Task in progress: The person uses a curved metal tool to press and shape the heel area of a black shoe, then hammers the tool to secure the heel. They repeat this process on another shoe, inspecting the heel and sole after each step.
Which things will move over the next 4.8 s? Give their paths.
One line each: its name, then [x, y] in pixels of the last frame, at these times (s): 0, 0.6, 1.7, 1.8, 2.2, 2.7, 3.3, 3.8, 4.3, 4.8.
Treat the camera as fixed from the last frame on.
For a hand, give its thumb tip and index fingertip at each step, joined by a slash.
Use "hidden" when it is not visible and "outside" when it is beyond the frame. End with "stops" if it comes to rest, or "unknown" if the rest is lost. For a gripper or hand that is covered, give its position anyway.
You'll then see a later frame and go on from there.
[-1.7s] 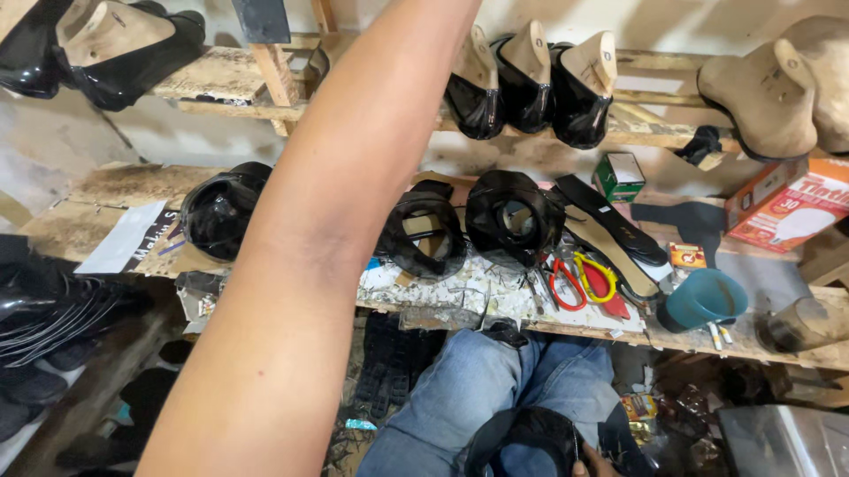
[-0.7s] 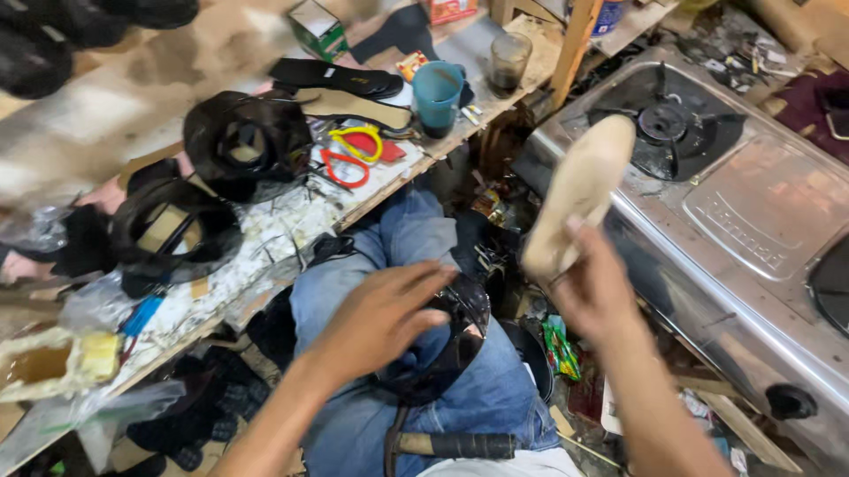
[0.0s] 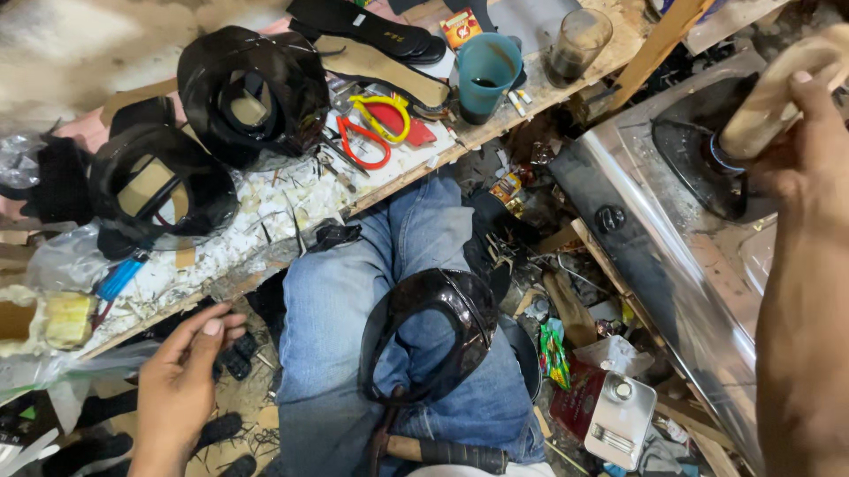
wooden shoe last: [783, 93] [592, 199] [328, 309] [313, 323] [304, 318] [329, 303] [348, 306] [264, 365] [176, 364] [196, 359]
glossy black shoe upper: [430, 331] [430, 331] [361, 290] [342, 307] [335, 297] [355, 286] [372, 286] [300, 314] [189, 359] [210, 343]
left hand: [216, 322]/[227, 308] [455, 337]/[433, 260] [246, 346]/[246, 311] [210, 373]/[242, 325] [235, 350]/[239, 319] [281, 353]/[252, 326] [296, 350]/[269, 322] [390, 380]/[328, 333] [194, 375]/[140, 346] [155, 328]/[162, 292]
right hand: [795, 63]/[769, 67] [619, 233]/[587, 196] [438, 267]/[417, 252] [404, 269]/[382, 256] [393, 257]/[387, 253] [425, 246]/[418, 245] [437, 255]/[439, 248] [376, 318]/[379, 299] [261, 326]/[255, 264] [331, 153]/[334, 125]

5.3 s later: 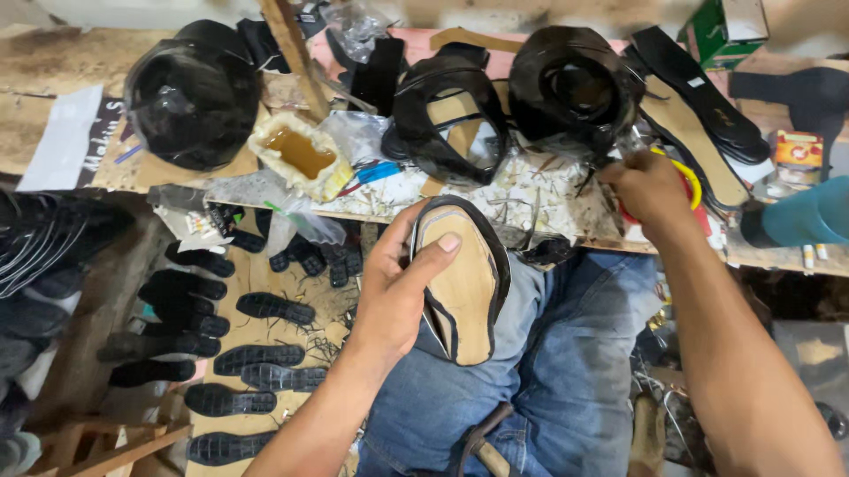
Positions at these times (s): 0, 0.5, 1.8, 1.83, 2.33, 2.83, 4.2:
wooden shoe last: [460, 282] [474, 287] [528, 399] [526, 394] [495, 388] [512, 369] [490, 305]
glossy black shoe upper: [464, 276] [479, 280] [551, 439] [550, 438] [504, 373] [517, 352] [492, 295]
metal lasting pliers: [605, 179] [633, 158] outside outside [542, 390] [540, 365] [640, 189]
left hand: [453, 241]/[450, 200] [473, 254]/[468, 209] outside/[619, 471] outside/[614, 462] [516, 388]/[523, 345] [515, 374]/[528, 311] [475, 260]/[481, 231]
right hand: [599, 170]/[608, 168] [634, 165]/[662, 159] outside outside [539, 404]/[558, 401] [543, 412]/[566, 396] [492, 427]/[497, 403]

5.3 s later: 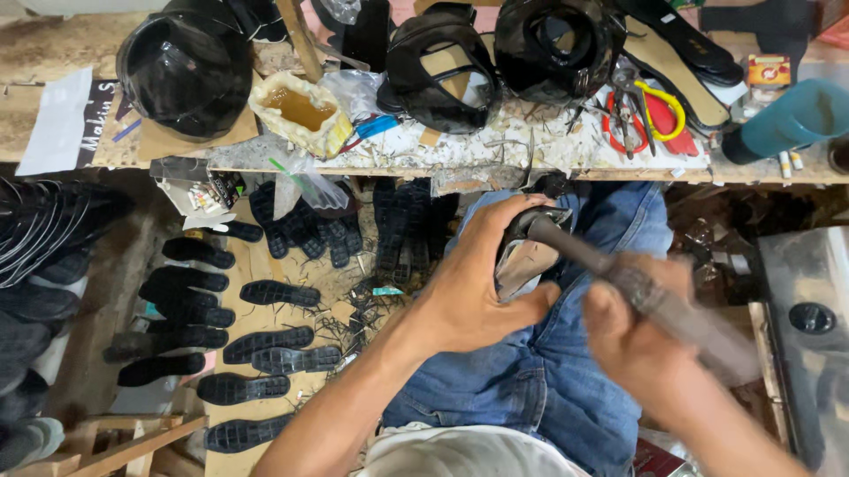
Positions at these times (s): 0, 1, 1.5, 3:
wooden shoe last: [525, 262] [479, 234] [425, 231] [489, 246]
glossy black shoe upper: [528, 245] [481, 224] [429, 224] [484, 255]
curved hammer with black grip: [634, 291] [626, 331] [473, 407] [473, 407]
left hand: [542, 280]/[534, 203] [503, 240]/[477, 183] [408, 201]/[367, 137] [440, 226]/[453, 218]
right hand: [592, 291]/[615, 283] [522, 244]/[540, 240] [512, 359]/[516, 325] [499, 341]/[505, 309]

